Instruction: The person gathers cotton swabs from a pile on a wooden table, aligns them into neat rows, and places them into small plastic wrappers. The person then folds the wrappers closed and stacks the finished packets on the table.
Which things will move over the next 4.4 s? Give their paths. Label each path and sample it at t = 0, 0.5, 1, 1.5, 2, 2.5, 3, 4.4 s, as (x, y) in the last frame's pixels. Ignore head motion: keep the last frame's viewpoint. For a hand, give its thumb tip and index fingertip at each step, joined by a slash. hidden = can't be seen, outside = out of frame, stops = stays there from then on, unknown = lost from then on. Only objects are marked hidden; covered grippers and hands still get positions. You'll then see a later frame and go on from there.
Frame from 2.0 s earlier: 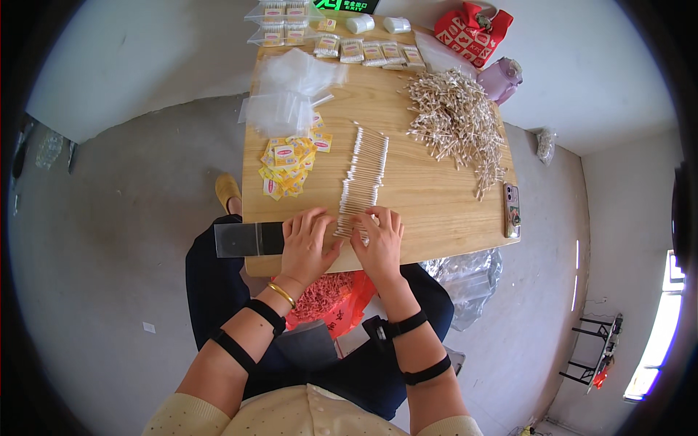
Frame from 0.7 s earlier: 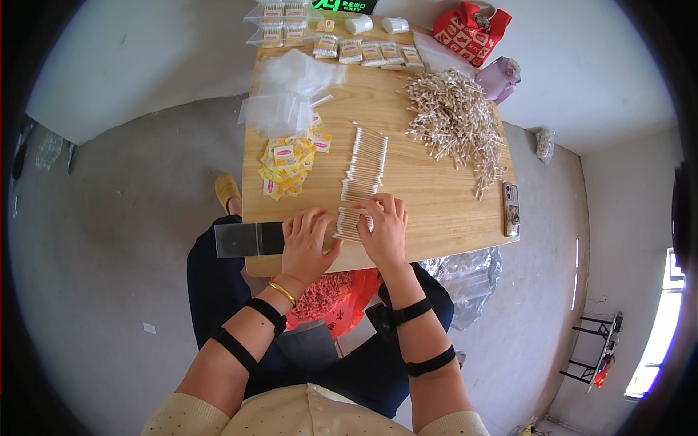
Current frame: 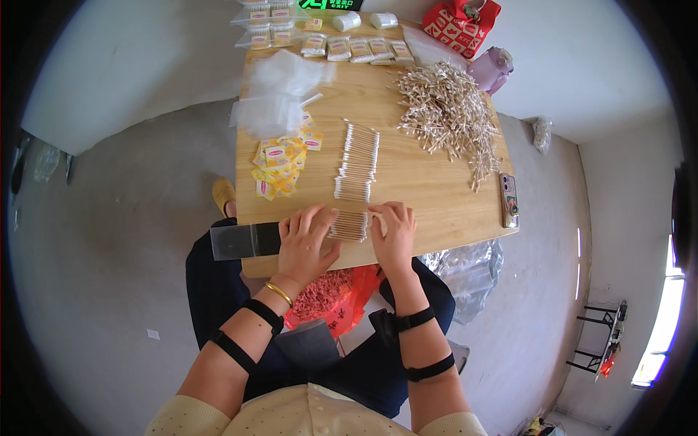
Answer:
single cotton swab: hidden (346, 211) (348, 212) (346, 278) (365, 326) (352, 312) hidden hidden
left hand: (338, 244)/(335, 212) (340, 247)/(338, 215) (327, 235)/(318, 211) (336, 277)/(343, 274) (357, 339)/(367, 327) (342, 317)/(332, 305) (323, 317)/(315, 282) (310, 242)/(313, 236)
right hand: (377, 221)/(373, 210) (356, 212)/(357, 208) (355, 221)/(355, 219) (355, 283)/(346, 277) (372, 329)/(367, 320) (357, 320)/(353, 320) (357, 263)/(359, 256) (360, 210)/(349, 201)

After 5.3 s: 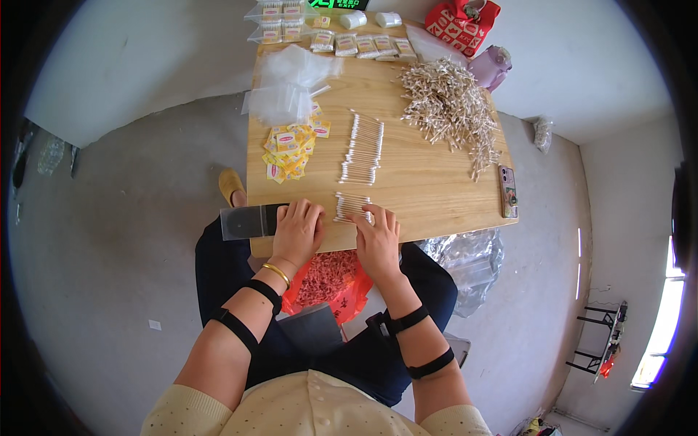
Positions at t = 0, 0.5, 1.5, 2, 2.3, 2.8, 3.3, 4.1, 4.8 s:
yellow label card: hidden hidden hidden hidden hidden hidden hidden (280, 144) (309, 184)
left hand: (317, 224)/(320, 216) (318, 221)/(320, 215) (319, 224)/(321, 216) (318, 224)/(321, 215) (319, 224)/(320, 215) (347, 228)/(325, 185) (344, 227)/(325, 185) (282, 148)/(274, 138) (311, 173)/(309, 172)
right hand: (362, 233)/(351, 216) (362, 227)/(352, 211) (364, 216)/(355, 204) (364, 212)/(355, 199) (370, 208)/(361, 193) (349, 233)/(373, 198) (333, 228)/(356, 195) stops

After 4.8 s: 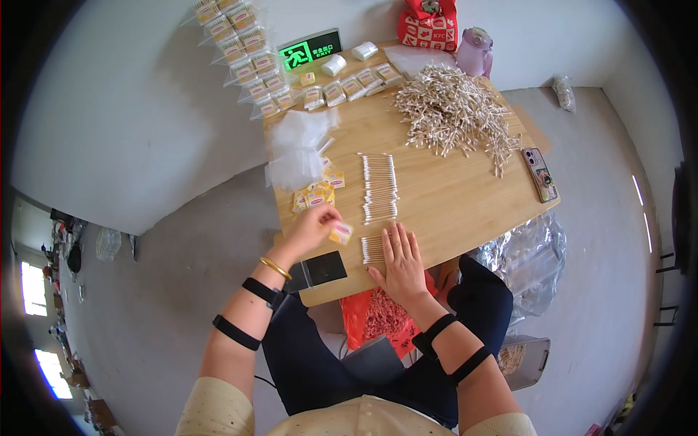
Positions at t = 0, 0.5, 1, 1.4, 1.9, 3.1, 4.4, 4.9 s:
bunch of cotton swabs: (376, 250) (376, 250) (376, 250) (368, 253) (328, 266) (302, 275) (295, 277) (295, 277)
yellow label card: (340, 232) (367, 247) (366, 246) (360, 248) (322, 262) (298, 274) (291, 277) (291, 277)
left hand: (338, 222)/(337, 221) (368, 244)/(363, 232) (356, 237)/(348, 231) (307, 275)/(296, 278) (307, 270)/(300, 273) (308, 276)/(288, 263) (373, 241)/(370, 216) (373, 241)/(370, 218)
right hand: (369, 268)/(388, 229) (364, 268)/(382, 229) (364, 268)/(378, 231) (355, 269)/(371, 230) (322, 282)/(331, 243) (309, 293)/(319, 251) (382, 247)/(382, 220) (381, 236)/(380, 212)

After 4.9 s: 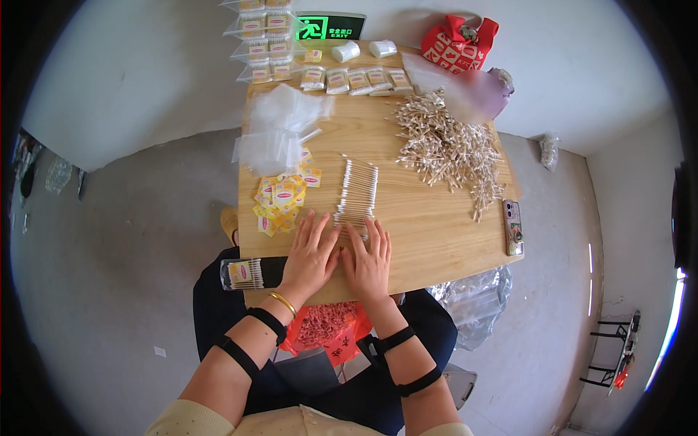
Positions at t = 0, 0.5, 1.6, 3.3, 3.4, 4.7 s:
bunch of cotton swabs: (352, 220) (352, 222) (353, 222) (344, 239) (344, 239) (304, 262)
left hand: (334, 252)/(338, 227) (337, 253)/(338, 229) (339, 255)/(336, 228) (337, 253)/(318, 211) (338, 254)/(319, 212) (224, 255)/(216, 241)
right hand: (345, 249)/(350, 224) (345, 241)/(349, 219) (358, 224)/(357, 209) (346, 256)/(367, 223) (343, 255)/(364, 222) (299, 276)/(309, 239)

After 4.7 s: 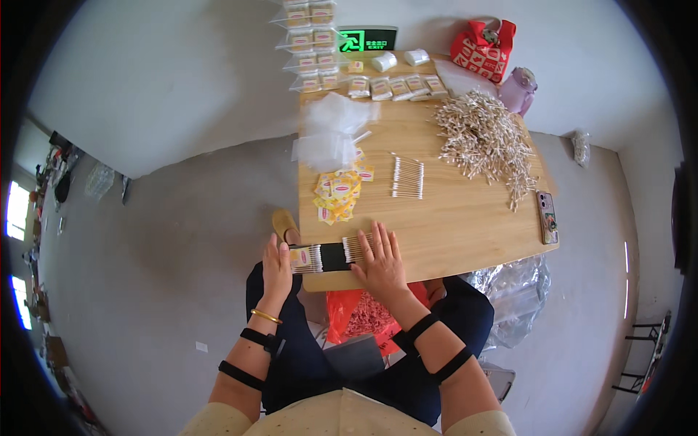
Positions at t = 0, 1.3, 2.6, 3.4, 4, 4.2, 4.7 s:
bunch of cotton swabs: (359, 249) (322, 258) (305, 259) stops
left hand: (284, 244)/(275, 233) (291, 239)/(291, 253) (396, 216)/(391, 194) (401, 217)/(394, 192) stops
right hand: (353, 265)/(363, 229) (326, 278)/(347, 239) (395, 223)/(406, 197) (400, 217)/(403, 189) (399, 206)/(404, 185) (400, 201)/(405, 181) (408, 192)/(407, 178)

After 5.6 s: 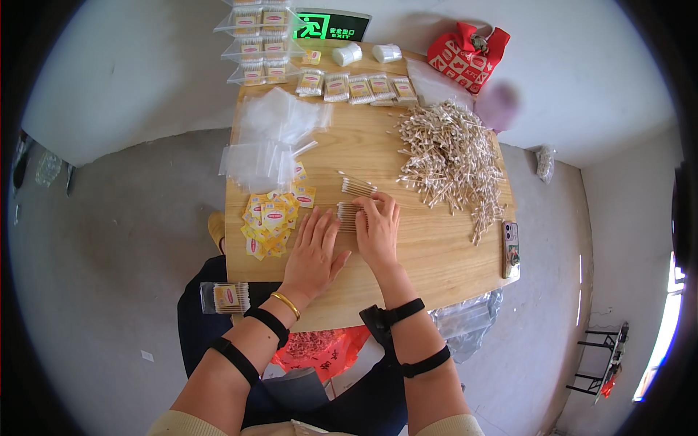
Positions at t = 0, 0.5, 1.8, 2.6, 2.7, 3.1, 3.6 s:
bunch of cotton swabs: (234, 296) (234, 296) (234, 296) (237, 286) (239, 284) stops
bunch of cotton swabs: (351, 217) (355, 228) (348, 231) (288, 284) (283, 287) (273, 290) (261, 291)
yellow label card: (226, 295) (226, 295) (226, 295) (225, 289) (228, 287) (236, 286) (236, 287)
clear plastic wrapper: (222, 298) (222, 298) (222, 298) (225, 290) (229, 288) (238, 288) (237, 289)
left hand: (347, 251)/(336, 218) (354, 255)/(345, 213) (352, 255)/(343, 214) (204, 277)/(209, 271) (207, 272)/(223, 278) (225, 266)/(236, 280) (220, 267)/(228, 280)
right hand: (360, 213)/(357, 203) (369, 224)/(365, 211) (334, 248)/(361, 211) (285, 297)/(294, 260) (282, 297)/(289, 263) (278, 299)/(282, 267) (262, 310)/(279, 269)

